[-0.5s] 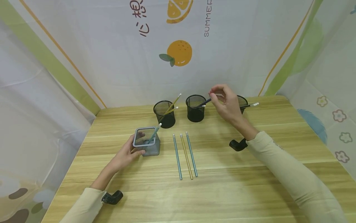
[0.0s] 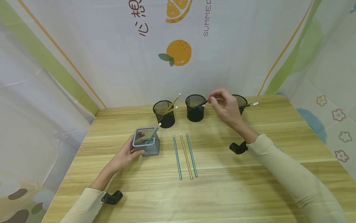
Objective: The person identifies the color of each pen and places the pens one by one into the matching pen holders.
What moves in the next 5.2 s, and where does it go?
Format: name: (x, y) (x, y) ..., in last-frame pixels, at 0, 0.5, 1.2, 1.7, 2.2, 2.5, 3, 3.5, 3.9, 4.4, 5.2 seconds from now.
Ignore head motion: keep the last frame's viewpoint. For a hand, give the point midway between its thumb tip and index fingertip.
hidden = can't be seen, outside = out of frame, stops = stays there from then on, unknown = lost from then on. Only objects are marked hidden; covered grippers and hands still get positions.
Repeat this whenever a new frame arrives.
teal pencil: (191, 154) (191, 154) (191, 154) (191, 154) (191, 154) (191, 154) (191, 155) (195, 154) (198, 155) (202, 150) (198, 137)
right hand: (209, 98) (204, 110) (198, 128) (199, 132) (195, 135) (191, 137) (188, 142) (190, 143) (192, 144) (192, 139) (195, 124)

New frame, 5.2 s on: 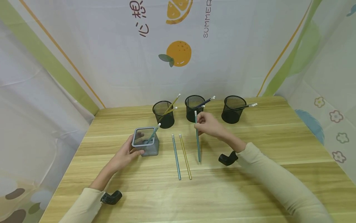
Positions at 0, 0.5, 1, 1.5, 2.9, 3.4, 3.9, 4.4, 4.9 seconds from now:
teal pencil: (197, 137) (194, 128) (191, 125) (189, 120) (172, 108) (163, 115) (158, 122) (151, 139) (151, 139)
right hand: (194, 125) (194, 118) (192, 116) (191, 113) (176, 102) (168, 106) (160, 113) (166, 110) (171, 118)

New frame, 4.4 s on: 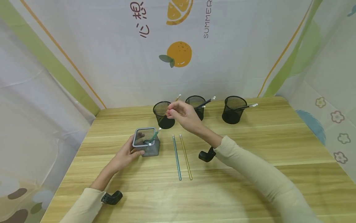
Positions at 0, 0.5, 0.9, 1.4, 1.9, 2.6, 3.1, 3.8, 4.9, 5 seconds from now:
yellow pencil: (186, 157) (186, 157) (186, 157) (186, 157) (186, 157) (186, 157) (186, 157) (188, 157) (192, 149) (192, 148)
right hand: (166, 110) (172, 118) (175, 123) (182, 128) (186, 134) (182, 139) (181, 141) (184, 147) (184, 137) (185, 136)

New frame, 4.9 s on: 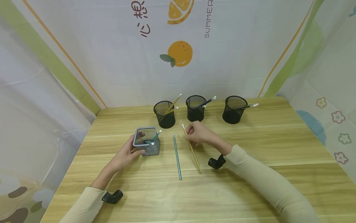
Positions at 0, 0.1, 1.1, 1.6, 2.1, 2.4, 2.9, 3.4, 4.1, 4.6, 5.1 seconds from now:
yellow pencil: (192, 149) (193, 147) (185, 125) (181, 111) (183, 105) (181, 101) (175, 102) (170, 106) (169, 112) stops
right hand: (185, 137) (185, 136) (183, 116) (183, 106) (185, 100) (184, 96) (176, 96) (170, 99) (173, 98) (178, 103) (182, 114)

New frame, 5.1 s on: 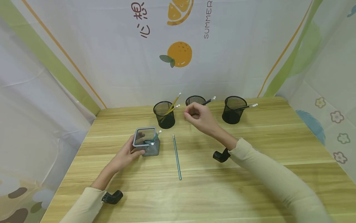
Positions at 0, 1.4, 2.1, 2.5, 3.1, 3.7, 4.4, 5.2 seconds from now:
teal pencil: (177, 157) (177, 157) (177, 157) (177, 157) (177, 157) (177, 158) (181, 157) (187, 154)
right hand: (182, 114) (189, 131) (185, 135) (181, 138) (174, 143) (173, 149) (176, 149) (179, 146)

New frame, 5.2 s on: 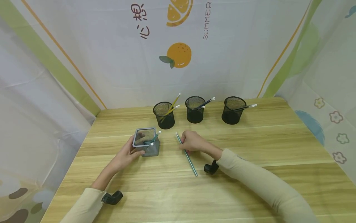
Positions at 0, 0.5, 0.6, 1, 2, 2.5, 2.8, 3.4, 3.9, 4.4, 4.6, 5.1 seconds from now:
teal pencil: (186, 154) (187, 151) (186, 149) (184, 144) (180, 130) (181, 125) (181, 124) (179, 119) (177, 116) (176, 114) (176, 113) (173, 111)
right hand: (179, 146) (180, 141) (180, 140) (180, 134) (180, 123) (180, 119) (181, 118) (180, 114) (178, 112) (178, 109) (177, 108) (175, 107)

